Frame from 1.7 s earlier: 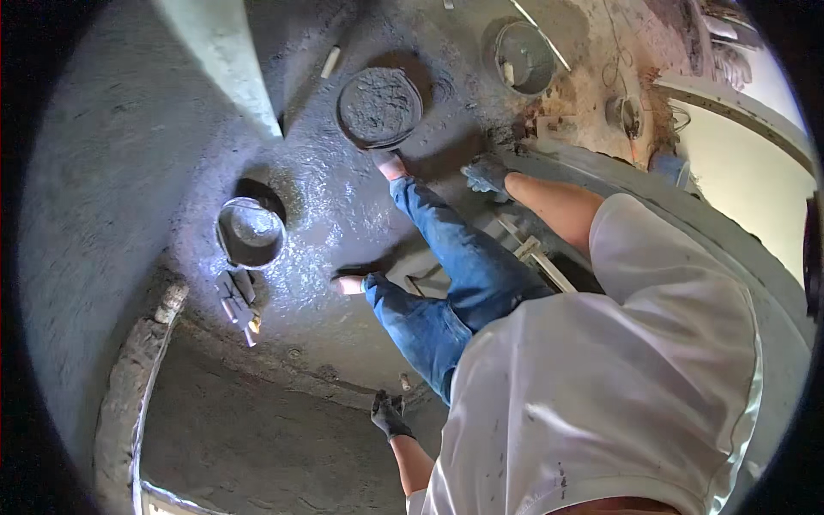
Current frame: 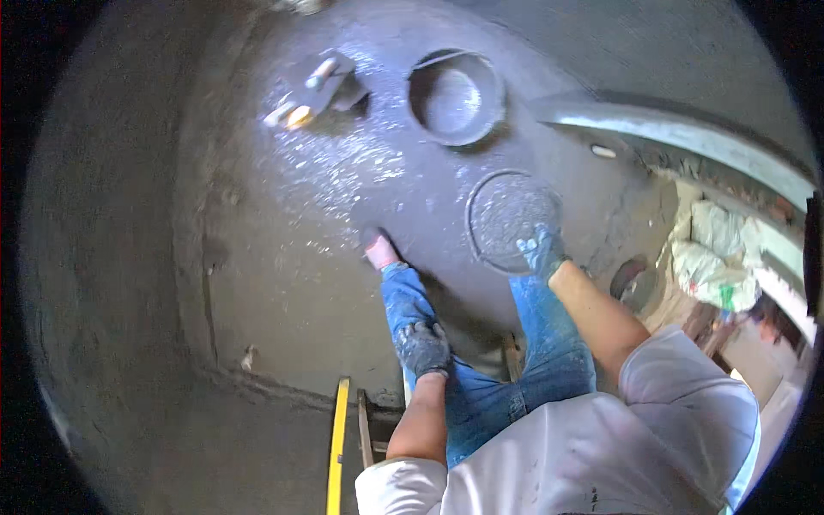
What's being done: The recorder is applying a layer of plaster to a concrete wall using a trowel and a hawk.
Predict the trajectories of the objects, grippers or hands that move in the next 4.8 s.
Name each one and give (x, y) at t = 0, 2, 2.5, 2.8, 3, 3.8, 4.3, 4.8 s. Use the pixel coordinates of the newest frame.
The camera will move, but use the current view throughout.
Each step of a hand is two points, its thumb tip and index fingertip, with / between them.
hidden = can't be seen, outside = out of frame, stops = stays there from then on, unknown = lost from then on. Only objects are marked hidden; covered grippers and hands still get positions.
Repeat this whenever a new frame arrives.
black bucket of mortar: (514, 221) (238, 169) stops
square plastering hawk: (342, 90) (314, 87) (270, 182) (291, 283) (300, 241) (284, 231) (283, 228) (225, 280)
long steel plastering trowel: (317, 80) (325, 53) (278, 69) (233, 163) (210, 157) (214, 179) (211, 242) (161, 320)
left hand: (437, 327)/(420, 325) (302, 134)/(306, 129) (274, 243)/(272, 236) (304, 328)/(305, 326) (297, 302)/(294, 297) (287, 271)/(286, 267) (289, 274)/(287, 269) (252, 331)/(254, 329)
right hand: (544, 221)/(533, 218) (353, 60)/(355, 57) (330, 79)/(335, 100) (270, 171)/(283, 162) (241, 173)/(240, 165) (245, 187)/(247, 175) (241, 256)/(246, 240) (210, 337)/(212, 335)

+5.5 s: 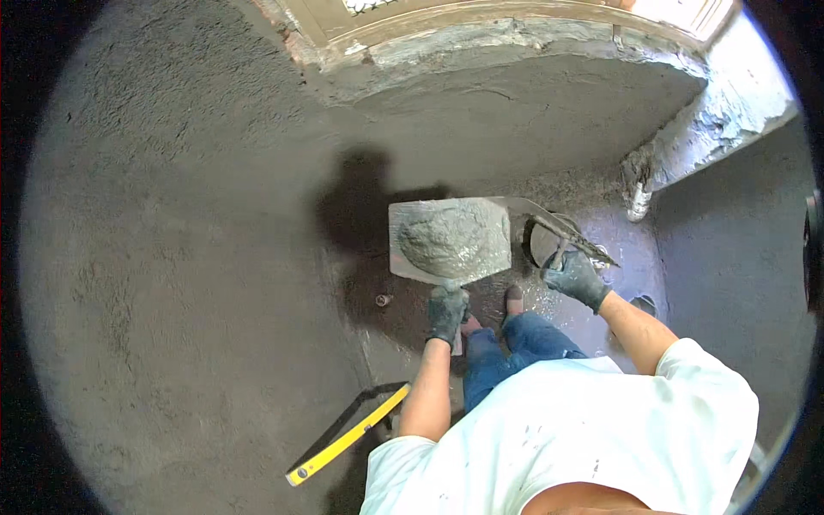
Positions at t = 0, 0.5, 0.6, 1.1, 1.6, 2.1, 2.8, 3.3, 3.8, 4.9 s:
square plastering hawk: (449, 241) (415, 213) (411, 211) (364, 204) (365, 194) (391, 197) (363, 201) (366, 220) (390, 198) (242, 236)
long steel plastering trowel: (561, 232) (539, 205) (524, 189) (422, 157) (432, 125) (438, 117) (381, 134) (436, 157) (422, 180) (349, 234)
left hand: (463, 291)/(464, 298) (444, 276)/(442, 277) (439, 276)/(437, 276) (387, 240)/(385, 241) (392, 233)/(390, 238) (416, 236)/(413, 242) (386, 238)/(387, 245) (392, 256)/(392, 262) (425, 260)/(421, 255) (271, 288)/(276, 286)
right hand: (548, 275)/(554, 273) (538, 220)/(528, 207) (515, 212)/(503, 198) (421, 173)/(420, 160) (432, 158)/(438, 147) (446, 155)/(460, 146) (392, 167)/(403, 158) (438, 184)/(440, 170) (436, 228)/(440, 205) (360, 282)/(374, 268)

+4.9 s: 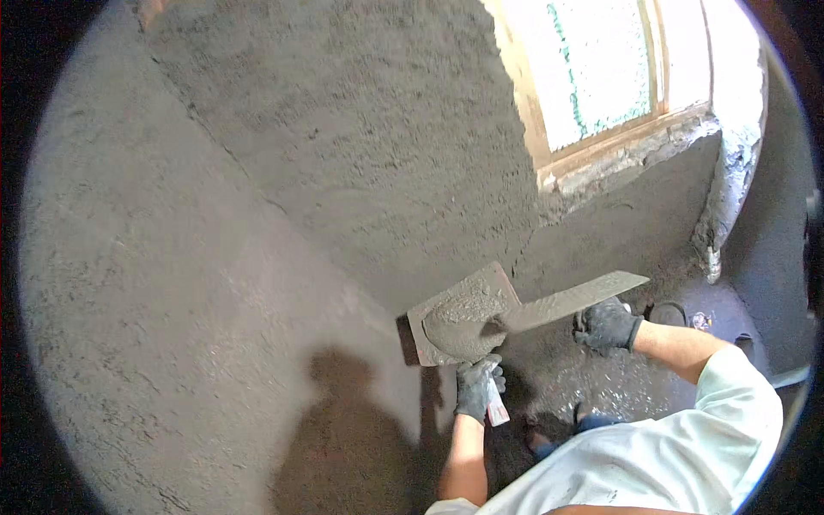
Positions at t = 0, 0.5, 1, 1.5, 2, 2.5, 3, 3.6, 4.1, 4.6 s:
square plastering hawk: (463, 317) (435, 286) (401, 283) (403, 278) (403, 277) (412, 271) (402, 283) (408, 290) (391, 265) (446, 279)
long steel plastering trowel: (570, 301) (519, 246) (368, 197) (281, 111) (337, 163) (305, 117) (325, 122) (375, 148) (399, 266) (355, 130)
left hand: (494, 362)/(495, 362) (469, 340)/(472, 339) (432, 325)/(438, 323) (433, 322)/(434, 321) (433, 319)/(432, 319) (445, 317)/(445, 314) (430, 330)/(422, 316) (438, 323)/(437, 323) (434, 310)/(436, 312) (481, 318)/(478, 320)
right hand: (583, 336)/(590, 325) (520, 265)/(507, 254) (378, 236)/(391, 227) (291, 149)/(302, 149) (363, 197)/(367, 188) (324, 148)/(339, 148) (335, 159)/(348, 154) (385, 180)/(392, 181) (453, 282)/(463, 265) (374, 154)/(385, 155)

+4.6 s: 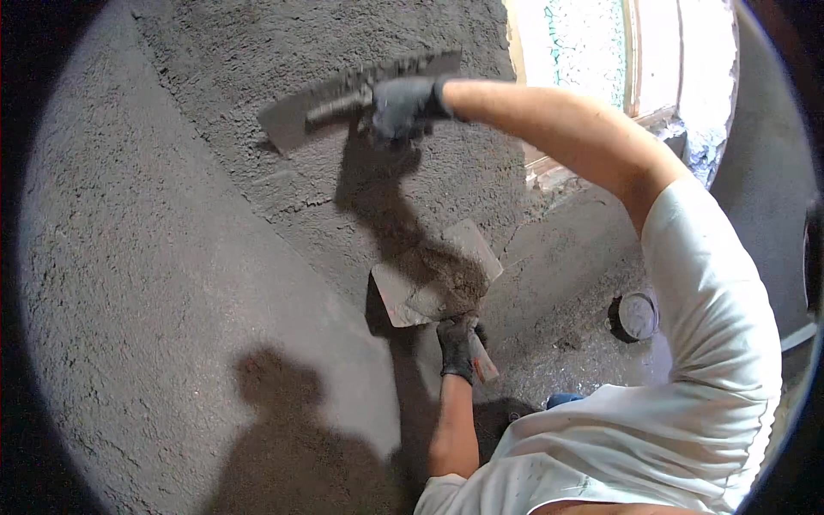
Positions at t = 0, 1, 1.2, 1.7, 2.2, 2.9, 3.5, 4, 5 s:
square plastering hawk: (435, 276) (460, 293) (453, 300) (451, 295) (450, 297) (408, 298) (398, 286) stops
long steel plastering trowel: (358, 100) (452, 115) (460, 234) (476, 273) (470, 263) (465, 227) (357, 141) (369, 200) (452, 280)
left hand: (478, 314)/(473, 318) (485, 320)/(483, 323) (493, 318)/(494, 323) (503, 326)/(505, 335) (494, 337)/(491, 334) (449, 330)/(444, 331) (435, 326)/(434, 327) (440, 328)/(439, 328) (443, 329)/(441, 331)
right hand: (379, 129)/(388, 131) (463, 149)/(483, 143) (485, 261)/(499, 250) (499, 312)/(506, 295) (487, 297)/(495, 283) (462, 243)/(450, 231) (375, 186)/(383, 183) (395, 230)/(401, 221) (482, 304)/(488, 287)

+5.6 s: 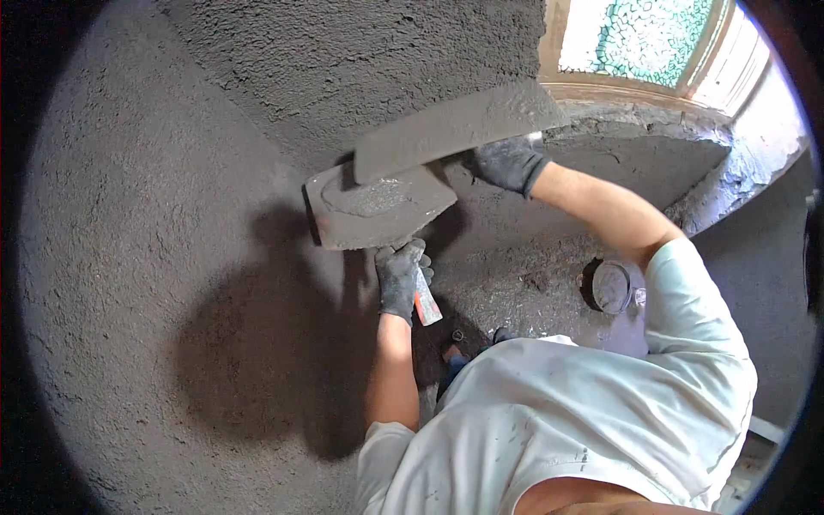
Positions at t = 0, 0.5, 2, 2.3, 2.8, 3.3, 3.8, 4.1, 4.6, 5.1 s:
square plastering hawk: (379, 203) (379, 196) (392, 238) (398, 260) (403, 223) (398, 182) (382, 151) (400, 179) (443, 191) (413, 188)
long steel plastering trowel: (458, 129) (477, 156) (257, 99) (345, 141) (300, 52) outside (449, 167) (429, 134) (418, 71) (467, 37)
left hand: (422, 242)/(422, 242) (423, 244)/(419, 249) (412, 286)/(414, 286) (410, 308)/(412, 303) (410, 274)/(410, 274) (414, 236)/(413, 232) (417, 227)/(411, 222) (444, 242)/(442, 244) (454, 258)/(453, 248) (436, 245)/(437, 244)
right hand: (466, 161)/(461, 139) (475, 168)/(467, 150) (256, 171)/(258, 161) (346, 188)/(356, 185) (299, 99)/(315, 89) (425, 5)/(423, 2) (459, 213)/(473, 195) (416, 194)/(438, 186) (432, 112)/(443, 103) (474, 85)/(493, 75)

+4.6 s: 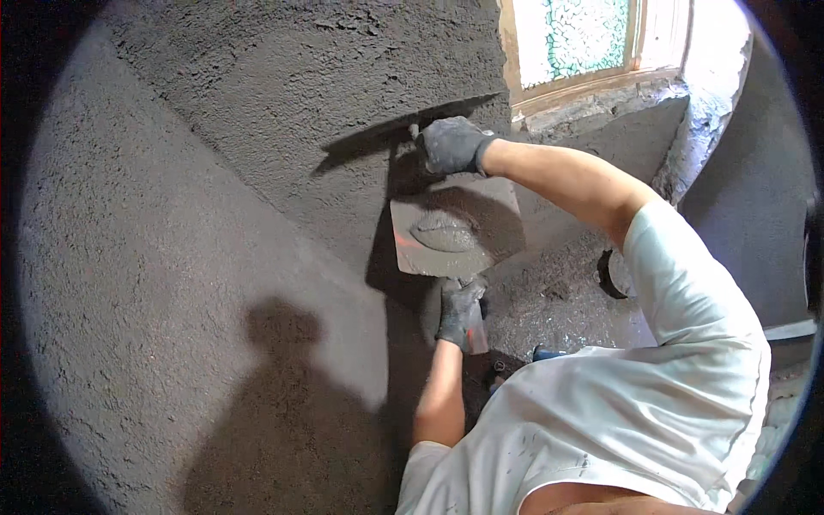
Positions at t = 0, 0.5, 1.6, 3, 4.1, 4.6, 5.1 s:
square plastering hawk: (456, 229) (428, 234) (442, 247) (420, 234) hidden (435, 260) (454, 238)
long steel plastering trowel: (409, 126) (441, 85) (462, 188) (419, 38) hidden (487, 207) (483, 210)
left hand: (482, 286)/(479, 277) (463, 279)/(463, 278) (490, 283)/(488, 285) (456, 282)/(455, 281) (559, 319)/(561, 321) (475, 295)/(474, 295) (495, 288)/(493, 289)
right hand: (431, 159)/(437, 149) (459, 127)/(472, 113) (472, 241)/(485, 231) (427, 80)/(442, 81) (609, 285)/(613, 279) (505, 243)/(498, 231) (504, 261)/(510, 249)

